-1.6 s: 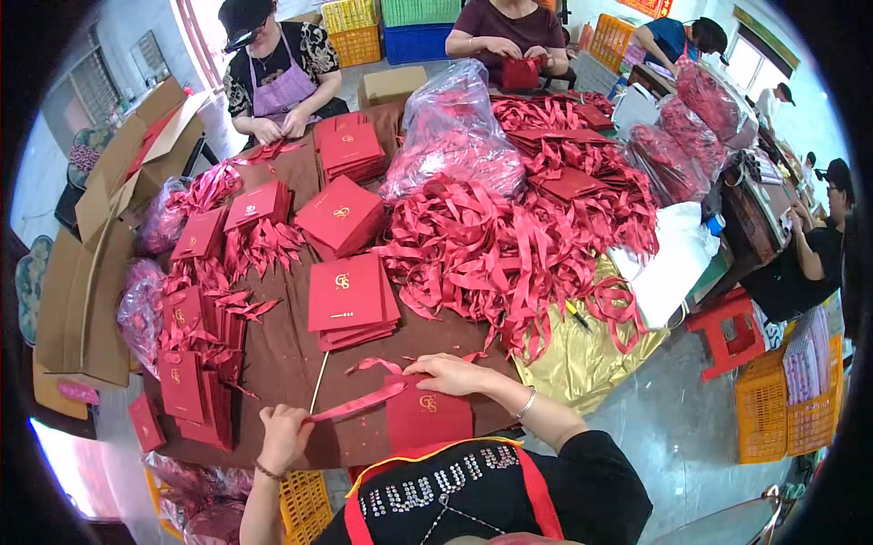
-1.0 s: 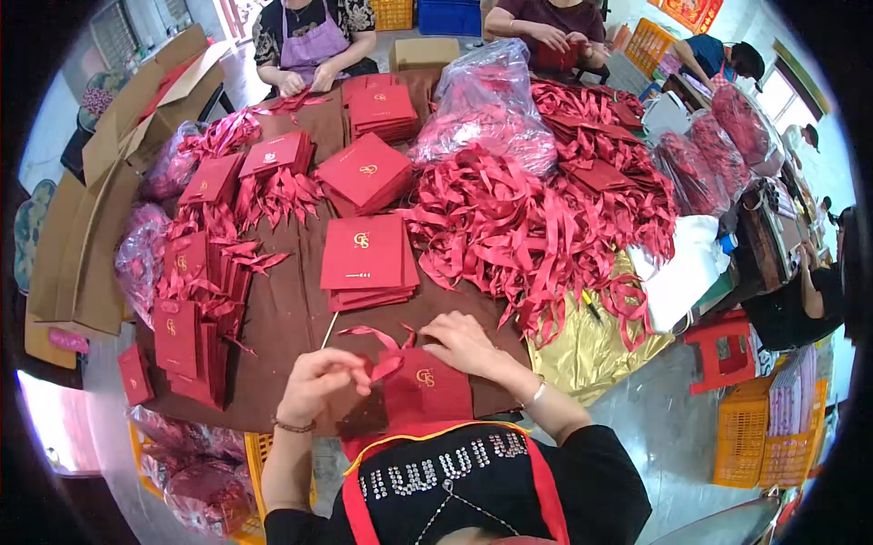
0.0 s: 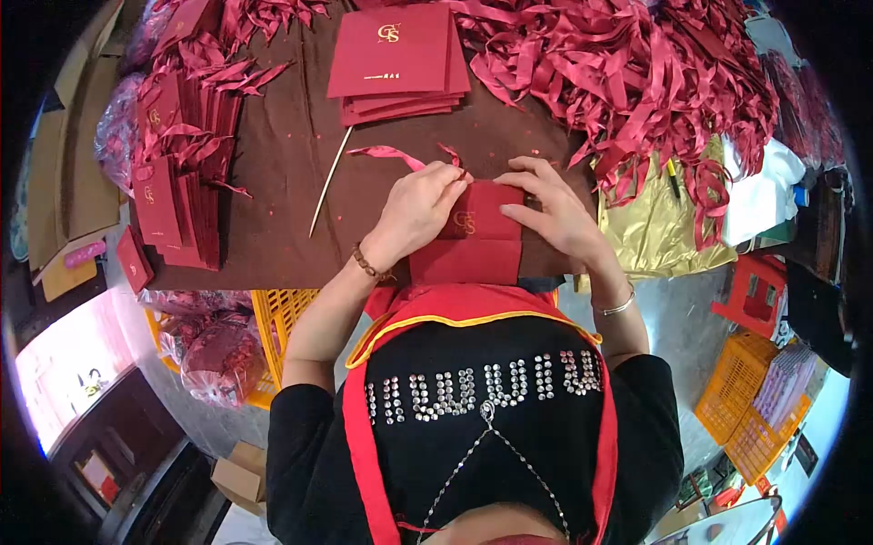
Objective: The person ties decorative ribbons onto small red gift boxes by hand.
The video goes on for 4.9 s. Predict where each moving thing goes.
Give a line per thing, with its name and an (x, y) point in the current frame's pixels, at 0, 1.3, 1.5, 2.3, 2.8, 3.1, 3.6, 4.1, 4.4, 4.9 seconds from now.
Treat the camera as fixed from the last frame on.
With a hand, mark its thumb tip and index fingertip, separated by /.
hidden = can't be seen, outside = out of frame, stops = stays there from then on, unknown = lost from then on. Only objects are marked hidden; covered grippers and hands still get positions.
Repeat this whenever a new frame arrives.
red paper gift bag with gold logo: (468, 234) (478, 230) (481, 229) (491, 235) (494, 238) (470, 245) (458, 244) (449, 243) stops
red satin ribbon: hidden (416, 211) (413, 206) (415, 207) (405, 214) (415, 221) (433, 232) (461, 237) (497, 200) (514, 172)
left hand: (460, 185)/(460, 181) (492, 201)/(493, 193) (490, 199)/(491, 192) (499, 201)/(489, 202) (495, 211)/(493, 200) (489, 204)/(487, 195) (490, 204)/(482, 208) (497, 148)/(488, 154) (565, 143)/(557, 146) (562, 81)/(562, 84)
right hand: (508, 213)/(503, 181) (515, 206)/(510, 196) (514, 206)/(510, 197) (515, 208)/(511, 202) (514, 214)/(509, 206) (508, 218)/(507, 202) (506, 217)/(508, 201) (496, 226)/(492, 214) (496, 226)/(493, 217) (496, 234)/(494, 222)

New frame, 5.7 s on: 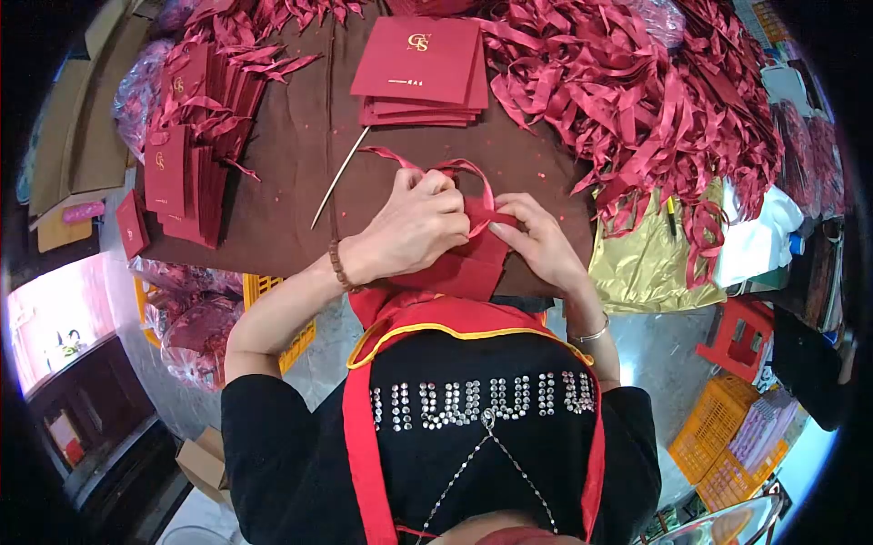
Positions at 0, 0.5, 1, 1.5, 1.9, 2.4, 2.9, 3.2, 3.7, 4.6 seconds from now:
red paper gift bag with gold logo: (461, 256) (445, 252) (447, 233) (452, 202) (263, 175) (274, 157) stops
red satin ribbon: (477, 198) (460, 238) (473, 204) (486, 161) (276, 110) (278, 120) stops
red paper gift bag with gold logo: (416, 59) (416, 59) (416, 59) (416, 59) (416, 59) (416, 59) (419, 59) (488, 158) (499, 244) (500, 242)
left hand: (461, 243)/(459, 236) (443, 198)/(421, 192) (400, 123)/(392, 99) (410, 207)/(419, 184) (231, 226)/(221, 189) (311, 180)/(290, 151) (372, 76)/(356, 62) (439, 192)/(443, 175) (541, 183)/(527, 167) (413, 178)/(437, 165)
right hand: (496, 230)/(495, 217) (490, 240)/(489, 226) (498, 233)/(495, 223) (515, 183)/(520, 159) (485, 192)/(483, 177) (496, 214)/(495, 203) (506, 227)/(506, 215) (572, 185)/(581, 160) (524, 220)/(542, 183) (590, 206)/(584, 186)

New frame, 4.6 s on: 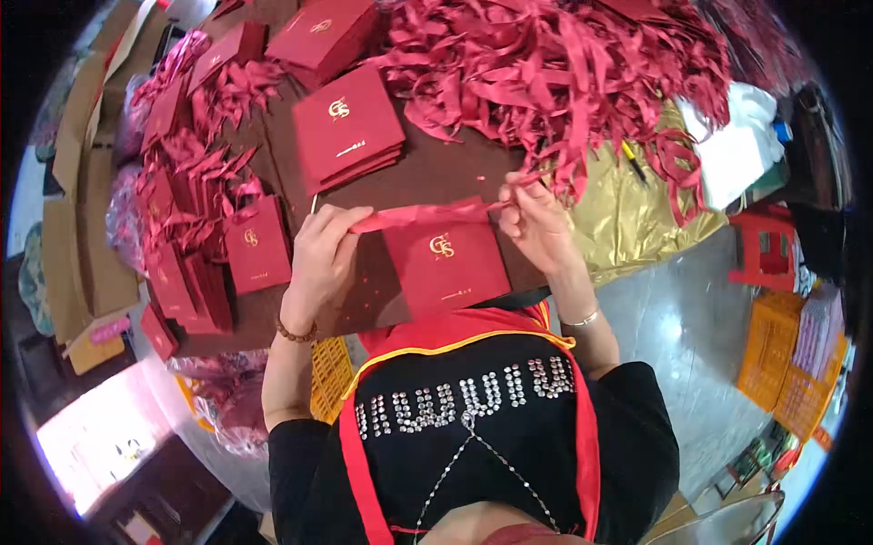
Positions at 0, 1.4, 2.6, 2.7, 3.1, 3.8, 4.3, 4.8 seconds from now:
red paper gift bag with gold logo: (447, 259) (433, 261) (438, 265) (437, 266) (439, 268) (427, 272) stops
red satin ribbon: (430, 213) (346, 239) (341, 224) (342, 223) (348, 207) (398, 262) (402, 269) (401, 272)
left hand: (352, 232)/(366, 214) (396, 247)/(394, 238) (407, 234)/(403, 235) (407, 236)/(404, 236) (413, 237)/(416, 229) (407, 222)/(410, 226) (411, 250)/(420, 250) (402, 249)/(416, 252)
right hand: (522, 192)/(509, 176) (430, 222)/(428, 211) (434, 225)/(425, 221) (433, 227)/(423, 221) (435, 226)/(425, 221) (425, 239)/(419, 228) (420, 253)/(415, 243) (420, 251)/(412, 241)

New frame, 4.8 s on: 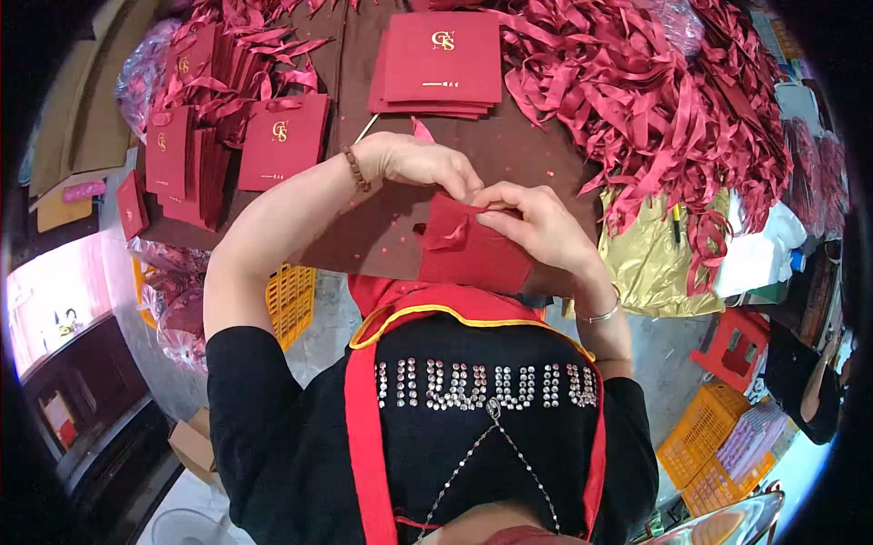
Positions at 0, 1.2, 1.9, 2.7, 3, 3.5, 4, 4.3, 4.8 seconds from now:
red satin ribbon: (447, 232) (471, 175) (436, 205) (447, 186) (495, 160) (487, 166) (493, 173) (522, 172) (478, 186)
left hand: (461, 209)/(469, 218) (481, 123)/(477, 133) (416, 221)/(420, 217) (405, 175)/(424, 171) (471, 176)/(473, 169) (464, 178)/(475, 176) (466, 182)/(477, 181) (482, 203)/(512, 179) (511, 229)/(510, 221)
right hand: (485, 220)/(478, 206) (485, 216)/(473, 201) (487, 201)/(480, 185) (488, 194)/(486, 182) (485, 195)/(484, 175) (534, 217)/(532, 187) (531, 228)/(541, 205) (533, 234)/(534, 219) (530, 230)/(528, 219)

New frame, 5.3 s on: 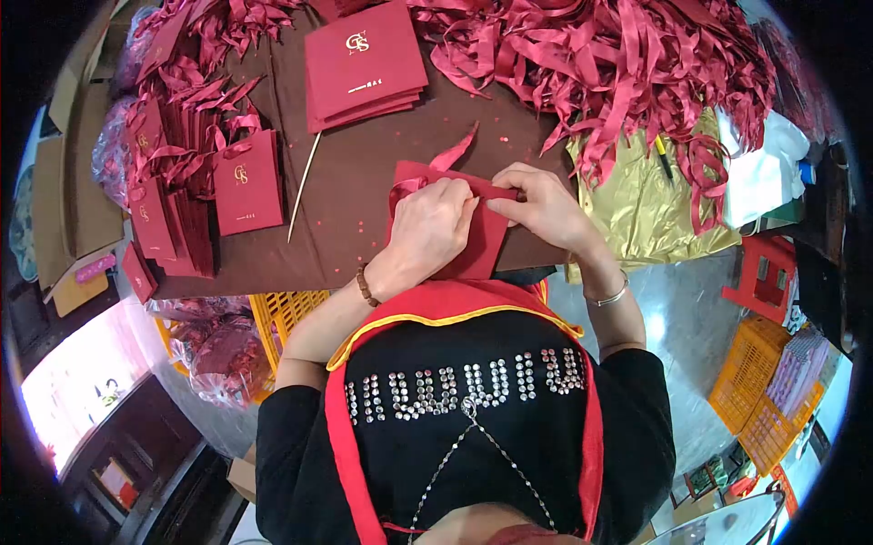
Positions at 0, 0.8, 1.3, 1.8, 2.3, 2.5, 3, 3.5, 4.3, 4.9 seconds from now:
red paper gift bag with gold logo: (467, 229) (472, 234) (457, 240) (426, 240) (426, 243) (427, 243) (426, 244) (428, 244) (427, 226) (412, 226)
red satin ribbon: (426, 174) (406, 187) (456, 211) (411, 240) (419, 245) (420, 245) (420, 246) (424, 241) (495, 159) (459, 197)
left hand: (473, 203)/(461, 202) (472, 207)/(467, 203) (467, 181)/(453, 177) (459, 203)/(450, 201) (457, 199)/(452, 197) (463, 200)/(456, 199) (467, 202)/(460, 201) (466, 193)/(459, 193) (483, 61)/(492, 47) (357, 172)/(408, 168)
right hand: (496, 206)/(495, 191) (495, 208)/(495, 193) (487, 209)/(486, 192) (478, 214)/(484, 199) (477, 219)/(473, 211) (479, 221)/(475, 212) (482, 221)/(478, 211) (481, 221)/(476, 212) (491, 217)/(489, 211) (497, 204)/(491, 193)

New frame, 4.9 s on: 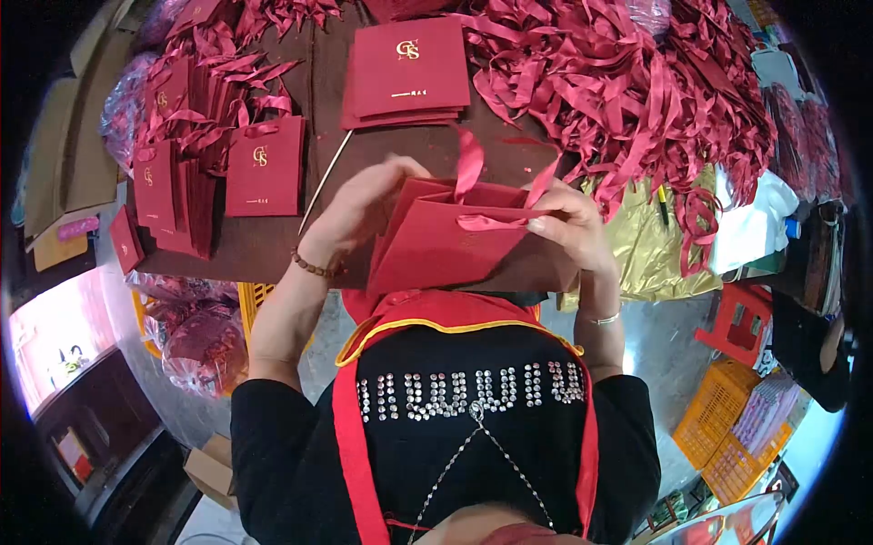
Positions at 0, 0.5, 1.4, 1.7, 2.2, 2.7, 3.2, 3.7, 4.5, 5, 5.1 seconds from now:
red paper gift bag with gold logo: (453, 238) (476, 202) (487, 248) (503, 243) (518, 265) (485, 230) (467, 230) (463, 239) (475, 238) stops
red satin ribbon: (502, 218) (516, 136) (477, 148) (483, 142) (498, 147) (466, 145) (450, 147) (452, 151) (466, 147) stops
red satin ribbon: hidden hidden hidden (613, 191) (615, 207) (319, 194) (305, 218) (305, 232) (310, 234) (317, 236) (318, 236)
left hand: (406, 177)/(447, 183) (423, 194)/(421, 162) (601, 183)/(623, 179) (604, 178)/(616, 178) (581, 214)/(595, 208) (280, 160)/(290, 144) (379, 199)/(375, 189) (413, 205)/(421, 178) (418, 215)/(427, 214) (443, 221)/(441, 210) (442, 213)/(439, 205)
right hand: (528, 230)/(524, 219) (546, 174)/(533, 153) (532, 209)/(532, 193) (542, 222)/(543, 209) (571, 237)/(606, 174) (532, 207)/(534, 182) (467, 191)/(470, 176) (465, 200)/(470, 185) (481, 204)/(473, 187) stops

